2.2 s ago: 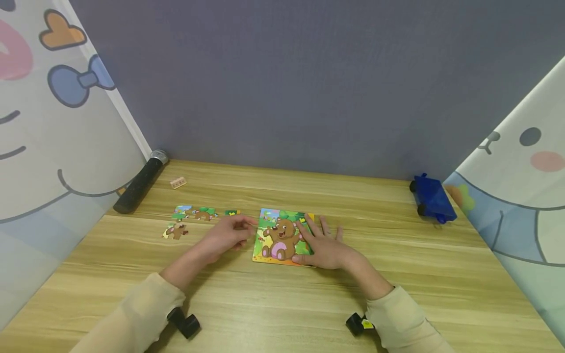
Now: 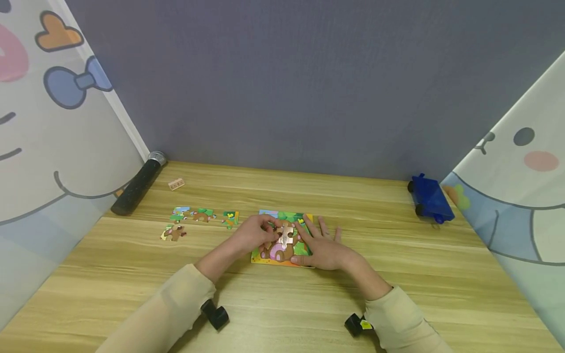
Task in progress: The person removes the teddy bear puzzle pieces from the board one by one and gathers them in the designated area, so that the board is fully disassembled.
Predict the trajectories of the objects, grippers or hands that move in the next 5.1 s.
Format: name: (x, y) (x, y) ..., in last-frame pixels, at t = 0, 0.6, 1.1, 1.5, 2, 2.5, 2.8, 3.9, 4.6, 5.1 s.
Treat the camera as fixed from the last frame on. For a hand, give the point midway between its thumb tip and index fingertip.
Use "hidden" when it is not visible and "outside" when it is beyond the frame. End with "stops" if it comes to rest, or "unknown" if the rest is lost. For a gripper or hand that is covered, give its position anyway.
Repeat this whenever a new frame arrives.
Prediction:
brown bear torso puzzle piece: (285, 236) (285, 236) (283, 233) (284, 233) (274, 231) (252, 233) (241, 234) (202, 236) (192, 237) (193, 237)
left hand: (279, 236) (279, 234) (277, 232) (276, 233) (267, 231) (243, 232) (232, 233) (191, 236) (182, 234) (184, 226)

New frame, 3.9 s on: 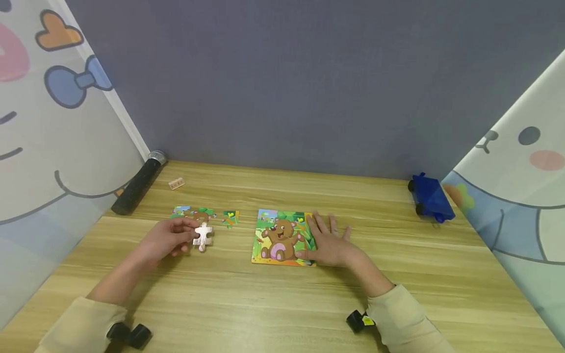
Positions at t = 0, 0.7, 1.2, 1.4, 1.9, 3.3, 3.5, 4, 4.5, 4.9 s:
left hand: (191, 235) (183, 233) (184, 225) (196, 227) (219, 229) (288, 237) (293, 237) stops

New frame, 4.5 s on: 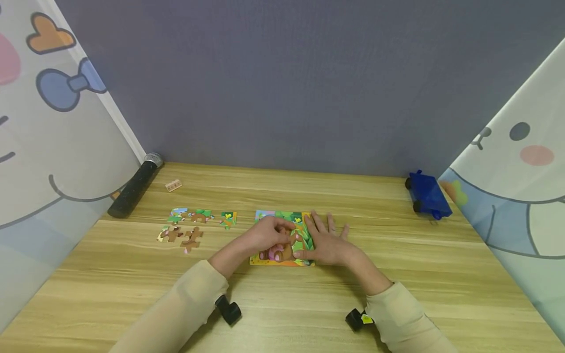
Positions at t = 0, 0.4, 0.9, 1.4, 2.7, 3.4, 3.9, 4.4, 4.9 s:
bear paw and green leaves puzzle piece: (299, 237) (299, 237) (299, 236) (298, 235) (257, 230) (235, 236) (224, 243) stops
left hand: (294, 237) (292, 234) (291, 233) (291, 232) (247, 229) (225, 235) (215, 238) (214, 237) (232, 239)

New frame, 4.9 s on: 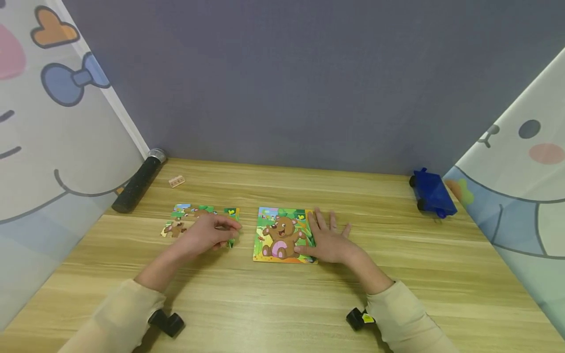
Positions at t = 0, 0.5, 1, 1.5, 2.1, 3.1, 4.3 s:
yellow star and bear foot puzzle piece: (266, 247) (266, 247) (266, 247) (266, 247) (267, 246) (268, 242) (227, 237)
left hand: (234, 236) (253, 242) (260, 247) (261, 249) (261, 248) (262, 238) (219, 232)

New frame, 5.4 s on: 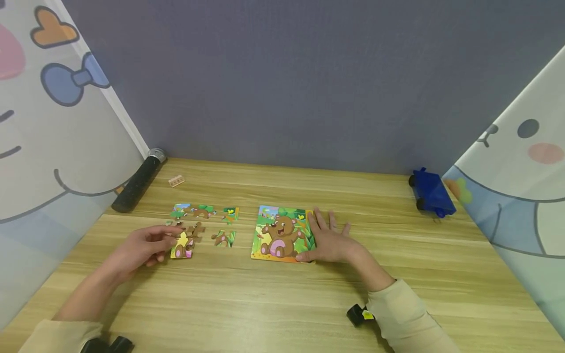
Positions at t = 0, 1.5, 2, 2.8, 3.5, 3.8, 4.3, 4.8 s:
yellow star and bear foot puzzle piece: (182, 246) (158, 250) stops
left hand: (172, 239) (153, 238) (182, 231) (233, 234) (267, 247) (275, 249) stops

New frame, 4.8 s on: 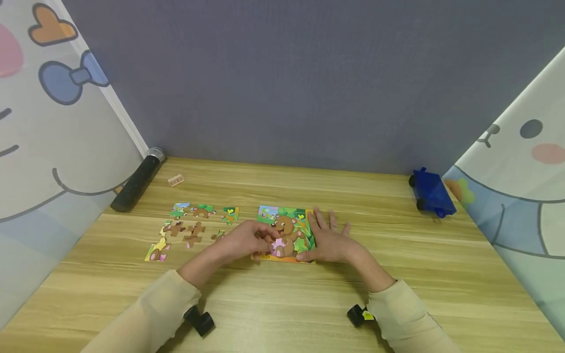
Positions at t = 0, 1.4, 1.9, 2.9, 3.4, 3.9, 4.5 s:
pink belly and bear foot puzzle piece: (283, 247) (280, 244) (260, 241) (222, 243) (205, 247) (191, 252) (186, 254)
left hand: (274, 249) (270, 242) (247, 238) (209, 243) (191, 245) (179, 250) (174, 252)

